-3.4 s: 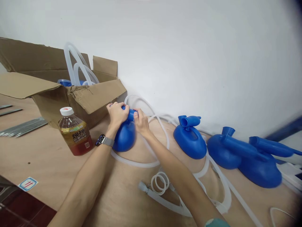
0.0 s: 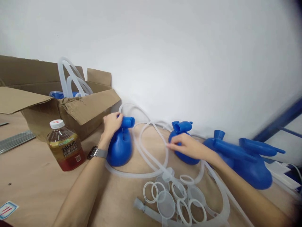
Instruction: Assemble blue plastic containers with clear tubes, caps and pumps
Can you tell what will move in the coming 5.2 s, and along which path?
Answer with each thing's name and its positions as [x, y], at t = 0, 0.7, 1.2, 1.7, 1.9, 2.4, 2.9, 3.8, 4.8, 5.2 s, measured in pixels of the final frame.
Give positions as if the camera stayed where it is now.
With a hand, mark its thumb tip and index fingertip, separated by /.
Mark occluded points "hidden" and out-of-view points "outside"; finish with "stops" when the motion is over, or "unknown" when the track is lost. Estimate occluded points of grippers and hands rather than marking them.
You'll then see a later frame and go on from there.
long clear tube: [134, 176] [134, 189] [136, 190] [136, 189] [136, 189] [136, 189] [135, 189] [134, 188] [131, 194] [130, 196]
right hand: [164, 144]/[174, 152] [119, 116]/[122, 118] [118, 115]/[118, 119] unknown

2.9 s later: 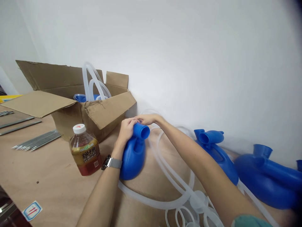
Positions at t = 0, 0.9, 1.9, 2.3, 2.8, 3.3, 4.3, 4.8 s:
long clear tube: [151, 204] [150, 203] [147, 209] [145, 211] [146, 213] stops

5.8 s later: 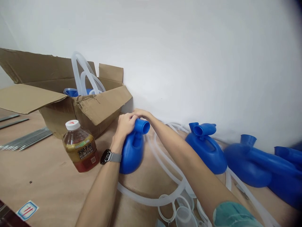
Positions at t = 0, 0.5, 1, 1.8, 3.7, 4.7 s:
blue plastic container with handle: [132, 153] [132, 154] [132, 151] [207, 186] stops
blue funnel nozzle with clip: [141, 126] [141, 127] [138, 123] [162, 131] hidden [147, 130]
left hand: [135, 115]/[139, 120] [137, 116]/[140, 121] [135, 115]/[137, 121] [172, 116]/[164, 114] unknown
right hand: [130, 117]/[134, 118] [127, 108]/[130, 108] [172, 127]/[182, 133] [217, 198]/[220, 201] [224, 199]/[212, 187] [223, 200]/[211, 189]

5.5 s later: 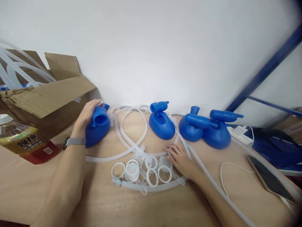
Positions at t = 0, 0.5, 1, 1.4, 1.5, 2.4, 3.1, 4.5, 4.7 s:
blue funnel nozzle with clip: [105, 119] [103, 120] [118, 122] [123, 122] [124, 120] [147, 110] [146, 112] [173, 105] [173, 105]
long clear tube: [102, 161] [102, 159] [106, 161] [109, 160] [109, 161] [109, 164] [108, 168] [103, 167] [94, 174]
white plastic ring: hidden hidden hidden hidden hidden hidden hidden [98, 106] [77, 102]
right hand: [167, 155]/[162, 150] [167, 155]/[163, 151] [167, 155]/[162, 150] [167, 154]/[163, 148] [164, 147]/[161, 140] [146, 115]/[149, 102] [146, 119]/[145, 103] [170, 106]/[178, 96] [170, 108]/[184, 93]

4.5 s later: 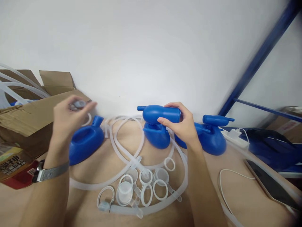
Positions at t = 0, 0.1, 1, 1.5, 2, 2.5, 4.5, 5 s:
blue funnel nozzle with clip: [160, 115] [162, 115] [137, 133] [142, 136] [136, 135] [134, 137] [126, 124] [126, 124]
long clear tube: [92, 187] [83, 196] [97, 191] stops
white plastic ring: [87, 120] [67, 117] [130, 130] [138, 135] [133, 136] [128, 137] [109, 125] [109, 125]
left hand: [95, 103]/[87, 105] [71, 100]/[59, 99] [131, 111]/[135, 110] [137, 115]/[144, 119] unknown
right hand: [157, 117]/[165, 106] [159, 118]/[171, 102] [134, 140]/[135, 118] [141, 138]/[134, 119] [136, 139]/[128, 130] [134, 142]/[125, 132] unknown

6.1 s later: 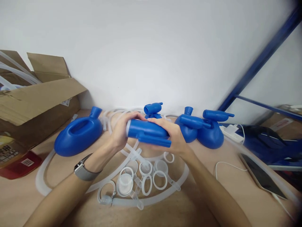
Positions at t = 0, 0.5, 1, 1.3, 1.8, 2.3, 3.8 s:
blue funnel nozzle with clip: [148, 132] [142, 140] [145, 147] [147, 149] [161, 134] [173, 132] [174, 130]
white plastic ring: [128, 129] [124, 136] [126, 143] [134, 139] [144, 134] [157, 132] [159, 129]
clear cap with strap: [145, 167] [145, 167] [145, 167] [145, 167] [145, 167] hidden [156, 144]
left hand: [138, 113]/[144, 121] [138, 112]/[145, 121] [143, 118]/[149, 128] [143, 121]/[151, 131] [142, 119]/[145, 120] [144, 167]/[149, 170] [162, 149]/[157, 141]
right hand: [146, 145]/[145, 120] [146, 146]/[136, 146] [148, 151]/[138, 154] [146, 161]/[142, 141] [160, 146]/[154, 125] [173, 140]/[166, 123] [174, 139]/[168, 121]

